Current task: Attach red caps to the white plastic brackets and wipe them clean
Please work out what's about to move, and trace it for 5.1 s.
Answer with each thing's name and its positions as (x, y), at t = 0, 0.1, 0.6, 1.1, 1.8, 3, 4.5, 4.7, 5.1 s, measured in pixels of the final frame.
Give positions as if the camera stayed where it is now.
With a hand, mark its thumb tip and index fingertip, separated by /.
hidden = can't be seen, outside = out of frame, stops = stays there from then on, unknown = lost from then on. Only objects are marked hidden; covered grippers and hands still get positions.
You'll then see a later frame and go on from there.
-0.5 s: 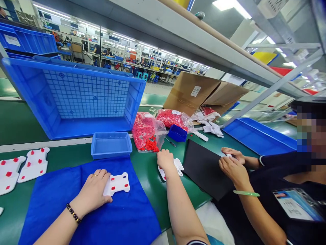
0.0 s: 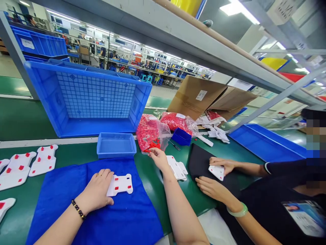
white plastic bracket with red pads: (120, 184) (120, 184) (118, 175) (117, 171) (112, 164) (117, 165) (118, 164) (120, 166) (121, 181)
small red cap: (147, 150) (146, 151) (124, 145) (125, 143) (129, 152) (127, 155) hidden hidden hidden
left hand: (112, 199)/(116, 175) (112, 197)/(115, 178) (107, 179)/(112, 179) (108, 175)/(110, 177) (109, 167)/(111, 170) (113, 171)/(115, 172) (109, 172)/(113, 169) (108, 173)/(114, 168) (114, 196)/(117, 174)
right hand: (151, 152)/(148, 150) (147, 150)/(145, 149) (124, 145)/(124, 146) (126, 143)/(126, 143) (132, 152)/(132, 153) (130, 155)/(131, 158) (134, 155)/(136, 156) (137, 153)/(138, 155) (131, 192)/(128, 172)

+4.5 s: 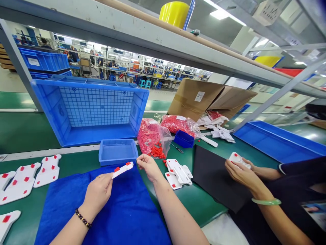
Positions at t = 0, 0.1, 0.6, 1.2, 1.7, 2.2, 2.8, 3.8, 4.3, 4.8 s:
white plastic bracket with red pads: (120, 171) (122, 173) (124, 189) (124, 189) (125, 188) (123, 189) (123, 187) (117, 173) (116, 207) (114, 213)
blue cloth: (102, 211) (102, 211) (102, 211) (102, 211) (102, 211) (102, 211) (102, 211) (102, 211) (103, 227) (98, 228)
left hand: (111, 180)/(115, 176) (111, 181)/(116, 176) (117, 205)/(120, 182) (118, 200)/(120, 182) (118, 199)/(120, 183) (117, 205)/(119, 180) (115, 199)/(120, 177) (114, 179)/(115, 175) (107, 203)/(109, 201) (109, 200)/(109, 202)
right hand: (136, 161)/(138, 162) (139, 159)/(139, 161) (134, 199)/(131, 179) (134, 200)/(132, 183) (134, 199)/(131, 183) (134, 199)/(132, 183) (137, 199)/(130, 177) (138, 181)/(135, 179) (136, 173)/(135, 172) (117, 207)/(111, 205)

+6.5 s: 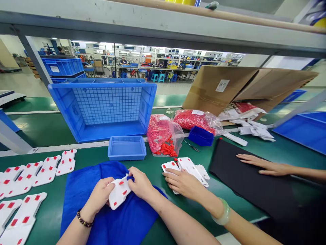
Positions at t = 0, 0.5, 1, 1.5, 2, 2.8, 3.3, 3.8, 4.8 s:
white plastic bracket with red pads: (120, 191) (116, 182) (118, 184) (119, 185) (122, 183) (116, 171) (123, 174) (118, 173) (120, 174)
blue cloth: (108, 204) (109, 205) (109, 207) (109, 208) (109, 208) (111, 207) (111, 209) (110, 213) (110, 212)
left hand: (117, 185)/(118, 190) (108, 178)/(111, 181) (111, 180)/(114, 184) (114, 184)/(116, 189) (115, 185)/(118, 187) (112, 175)/(115, 175) (123, 184)/(123, 185) (116, 179)/(117, 179) (116, 179)/(120, 178)
right hand: (132, 181)/(129, 178) (140, 166)/(142, 164) (133, 172)/(135, 172) (132, 179)/(134, 174) (135, 174)/(135, 171) (137, 166)/(138, 165) (127, 174)/(129, 168) (128, 179)/(125, 173) (126, 177)/(126, 174)

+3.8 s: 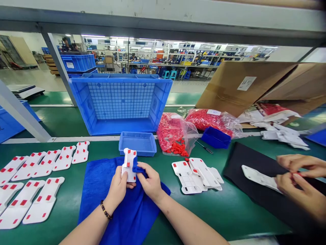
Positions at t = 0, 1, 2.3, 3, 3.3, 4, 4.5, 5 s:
white plastic bracket with red pads: (129, 165) (131, 166) (132, 168) (133, 167) (129, 164) (133, 168) (135, 171) (125, 169)
blue cloth: (121, 201) (121, 199) (124, 197) (123, 198) (123, 199) (123, 198) (122, 199) (129, 207)
left hand: (128, 171)/(128, 171) (128, 171)/(130, 170) (126, 169)/(129, 171) (128, 171)/(131, 170) (124, 168)/(126, 167) (129, 171)/(131, 170) (131, 175)/(134, 175) (119, 173)/(121, 176)
right hand: (139, 172)/(136, 165) (137, 169)/(136, 167) (151, 159)/(150, 158) (139, 167)/(142, 163) (140, 166)/(143, 164) (142, 163)/(144, 164) (143, 164)/(147, 160) (151, 163)/(153, 156)

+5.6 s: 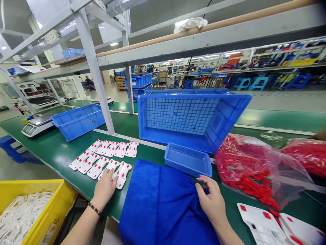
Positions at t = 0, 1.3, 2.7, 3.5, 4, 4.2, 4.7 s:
white plastic bracket with red pads: (122, 174) (121, 166) stops
white plastic bracket with red pads: (262, 228) (262, 228) (259, 220) (193, 183) (181, 177) (177, 174) (175, 182)
blue cloth: (166, 208) (170, 205) (157, 186) stops
left hand: (117, 176)/(116, 170) (147, 199)/(147, 183) (186, 180)/(174, 180) (187, 175)/(186, 180) (179, 177)/(176, 176) (175, 177)/(174, 174) (170, 174)/(171, 174)
right hand: (198, 183)/(198, 179) (197, 193)/(199, 197) (262, 213)/(273, 206) (212, 192)/(205, 161) (229, 178)/(232, 177) (231, 181)/(231, 179) (235, 178)/(232, 178)

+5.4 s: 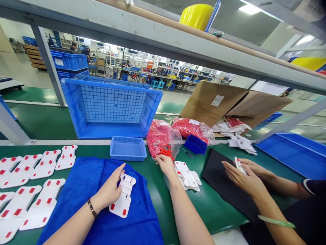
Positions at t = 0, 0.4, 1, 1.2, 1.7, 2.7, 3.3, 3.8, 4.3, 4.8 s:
white plastic bracket with red pads: (123, 195) (123, 197) (122, 191) (123, 189) (123, 188) (124, 195) stops
small red cap: (154, 157) (139, 149) (136, 150) (137, 148) (139, 149) (125, 188) stops
left hand: (119, 186)/(123, 165) (120, 191)/(119, 193) (120, 180)/(121, 182) (117, 180)/(118, 182) (116, 178)/(120, 180) (118, 183)/(121, 184) (120, 183)/(123, 185) (120, 184)/(124, 187) (119, 183)/(121, 185) (118, 183)/(121, 184)
right hand: (157, 158)/(154, 158) (140, 149)/(139, 149) (137, 149)/(136, 150) (138, 147)/(137, 148) (140, 149)/(139, 150) (128, 186)/(127, 190) (131, 187)/(130, 192) (131, 187)/(129, 191) (126, 191)/(122, 193) (128, 190)/(124, 193)

